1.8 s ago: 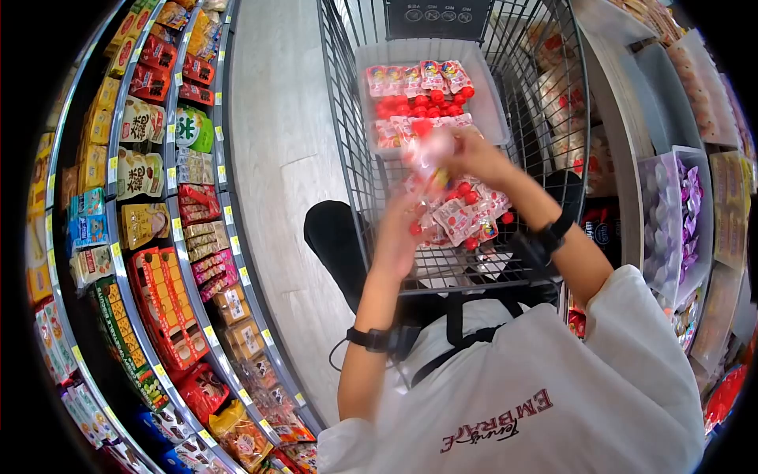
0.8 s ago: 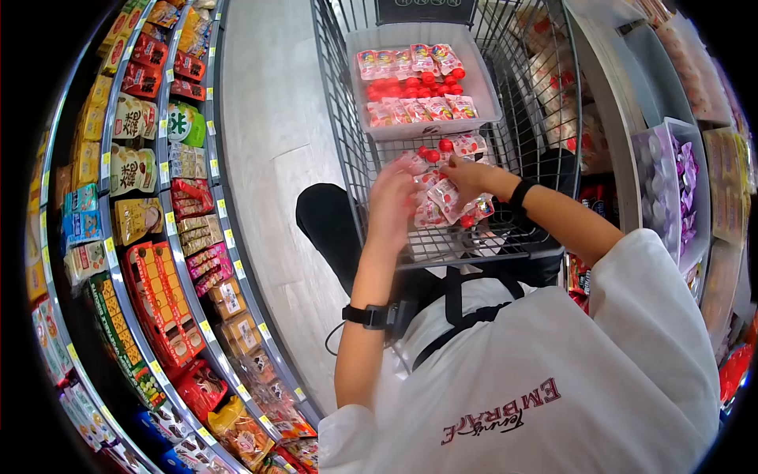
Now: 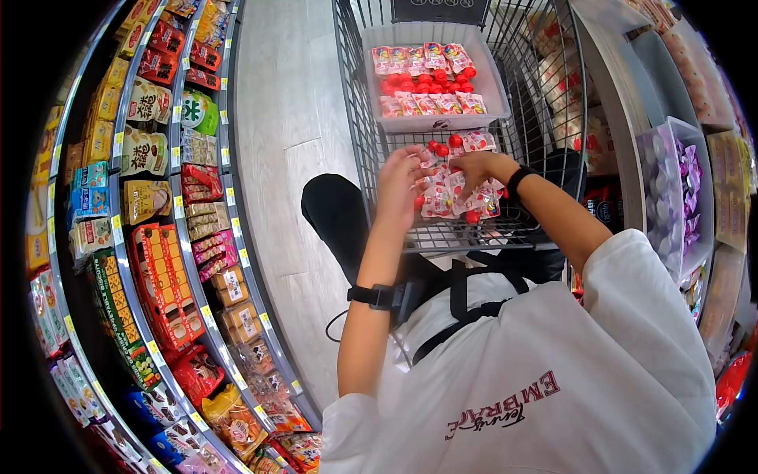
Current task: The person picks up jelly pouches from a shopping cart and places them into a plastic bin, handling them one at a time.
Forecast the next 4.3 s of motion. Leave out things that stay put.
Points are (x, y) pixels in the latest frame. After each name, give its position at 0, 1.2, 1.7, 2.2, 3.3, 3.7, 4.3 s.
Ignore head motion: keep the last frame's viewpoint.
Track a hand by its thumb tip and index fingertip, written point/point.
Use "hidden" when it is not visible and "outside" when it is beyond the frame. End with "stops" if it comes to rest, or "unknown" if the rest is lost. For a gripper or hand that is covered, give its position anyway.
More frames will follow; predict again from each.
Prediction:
bunch of pink jelly pouches: (443, 190) (440, 159) (429, 149) (396, 137) (387, 134) (384, 137) (380, 132)
pink jelly pouch with red cap: hidden (474, 154) (487, 142) (430, 53) (384, 55) stops
pink jelly pouch with red cap: hidden hidden hidden (438, 163) (434, 152) (439, 90) (403, 46)
left hand: (416, 155)/(419, 147) (454, 172)/(446, 145) (443, 168)/(450, 155) (420, 160)/(420, 153) (418, 158)/(417, 148) stops
right hand: (466, 201)/(454, 164) (440, 131)/(432, 98) (469, 113)/(457, 91) (446, 39)/(457, 40) (416, 118)/(414, 118) (450, 70)/(448, 65) (400, 56)/(416, 59)

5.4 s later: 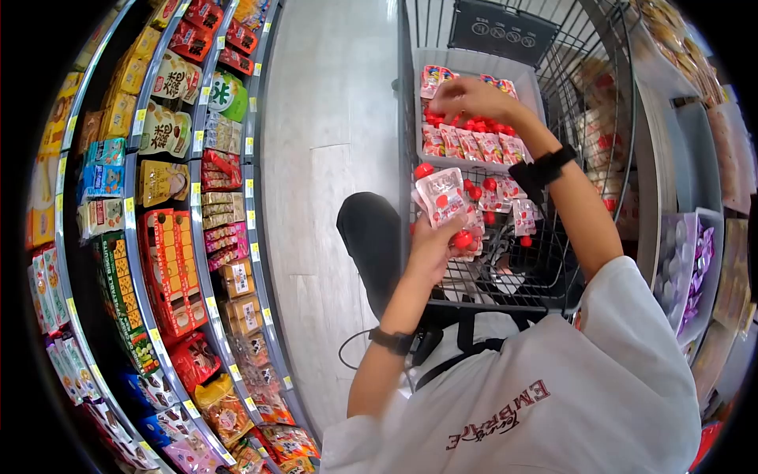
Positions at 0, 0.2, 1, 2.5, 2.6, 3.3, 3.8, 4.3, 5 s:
pink jelly pouch with red cap: hidden hidden hidden (460, 202) (472, 171) (497, 86) stops
left hand: (462, 213)/(458, 200) (466, 209)/(459, 196) (466, 214)/(457, 192) (463, 217)/(452, 196) (466, 219)/(450, 194) (482, 241)/(485, 223) (497, 264)/(498, 235) (462, 232)/(462, 195) (466, 236)/(469, 204)
right hand: (440, 109)/(438, 106) (464, 194)/(450, 165) (464, 188)/(466, 160) (472, 193)/(468, 177) (485, 160)/(488, 147) (504, 87)/(510, 71) (514, 182)/(522, 184) (500, 185)/(527, 188) (497, 194)/(503, 198)

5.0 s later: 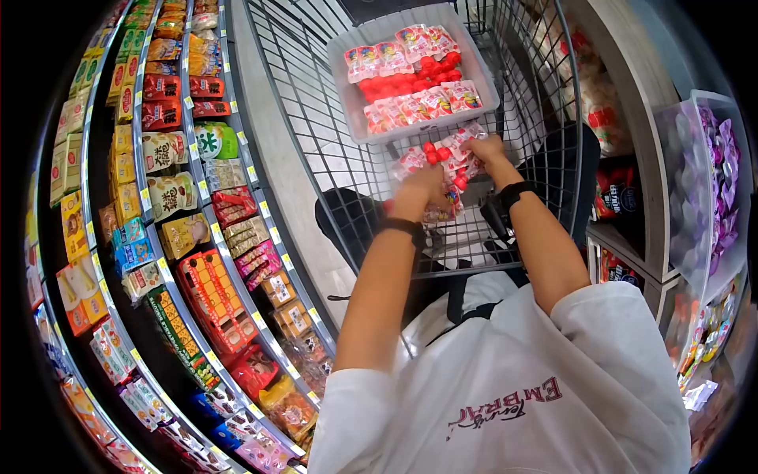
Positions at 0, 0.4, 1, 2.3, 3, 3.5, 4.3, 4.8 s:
pink jelly pouch with red cap: (471, 148) (465, 142) (473, 135) (428, 32) (432, 37) stops
pink jelly pouch with red cap: hidden hidden (407, 151) (376, 122) (360, 108) hidden hidden hidden
pink jelly pouch with red cap: hidden hidden hidden (320, 140) (306, 123) (316, 166) (382, 110) (361, 129)
left hand: (438, 200)/(434, 166) (434, 150)/(427, 145) (369, 141)/(385, 127) (377, 138)/(380, 132) (355, 118)/(333, 92) (337, 128)/(347, 114) (338, 130)/(332, 115) (334, 131)/(327, 108)
right hand: (463, 146)/(472, 147) (475, 143)/(486, 140) (456, 124)/(442, 86) (431, 27)/(423, 12) (381, 94)/(365, 82) (376, 101)/(371, 94) (398, 110)/(402, 85) (431, 211)/(404, 178)

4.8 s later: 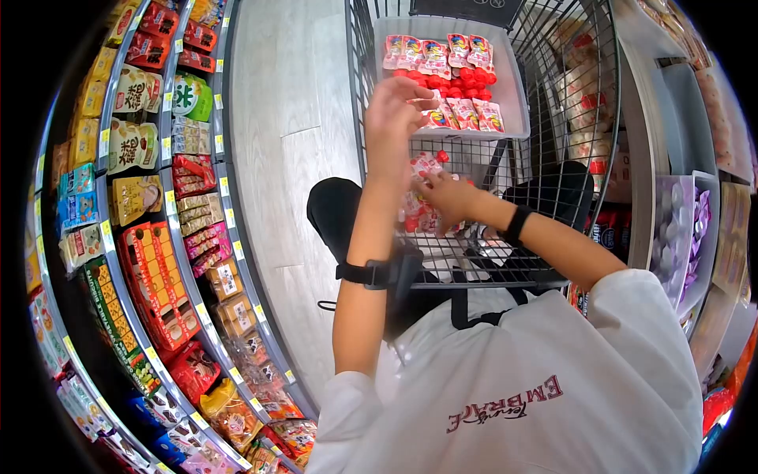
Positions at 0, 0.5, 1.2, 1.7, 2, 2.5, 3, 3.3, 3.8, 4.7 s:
bunch of pink jelly pouches: (426, 210) (428, 206) (469, 140) (465, 121) (462, 107) (473, 122) (460, 142) (460, 139) hidden hidden
pink jelly pouch with red cap: hidden hidden hidden (498, 149) (469, 89) hidden hidden hidden hidden hidden
pink jelly pouch with red cap: hidden hidden hidden (445, 85) (429, 81) (450, 96) (461, 111) (464, 113) (462, 115) hidden
pink jelly pouch with red cap: hidden hidden hidden hidden hidden hidden hidden hidden (480, 96) (490, 113)
left hand: (418, 108)/(415, 81) (421, 104)/(421, 82) (452, 114)/(447, 94) (425, 96)/(434, 81) (410, 89)/(416, 80) (435, 104)/(432, 89) (418, 106)/(407, 93) (425, 107)/(412, 93) (435, 112)/(428, 96) (429, 172)/(422, 159)
right hand: (443, 220)/(423, 181) (436, 229)/(431, 196) (447, 146)/(458, 96) (506, 143)/(494, 119) (473, 88)/(478, 72) (464, 81)/(453, 78) (470, 102)/(477, 90) (467, 100)/(473, 85) (490, 94)/(496, 76) (445, 205)/(435, 185)

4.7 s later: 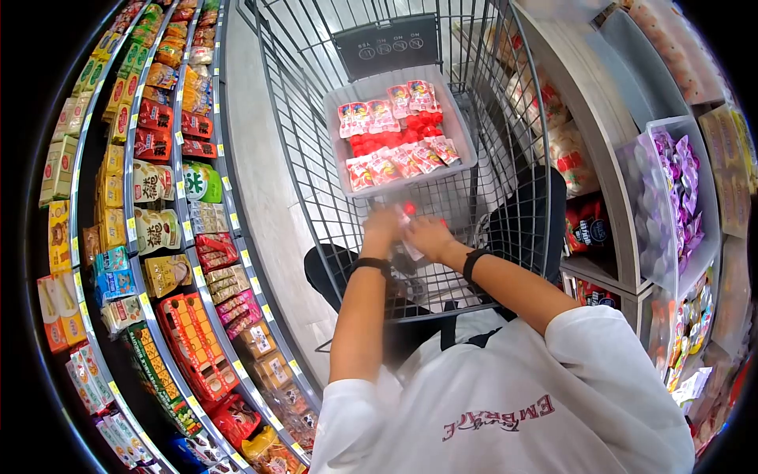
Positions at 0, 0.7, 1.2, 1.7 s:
pink jelly pouch with red cap: (419, 241) (451, 167) (445, 148) (423, 159)
pink jelly pouch with red cap: (394, 219) (416, 234) (407, 215) (398, 201)
left hand: (400, 219)/(393, 209) (410, 233)/(407, 222) (408, 203)/(398, 181) (387, 180)/(386, 171)
right hand: (422, 244)/(409, 229) (441, 166)/(444, 148) (438, 127)/(437, 125) (429, 141)/(424, 128)

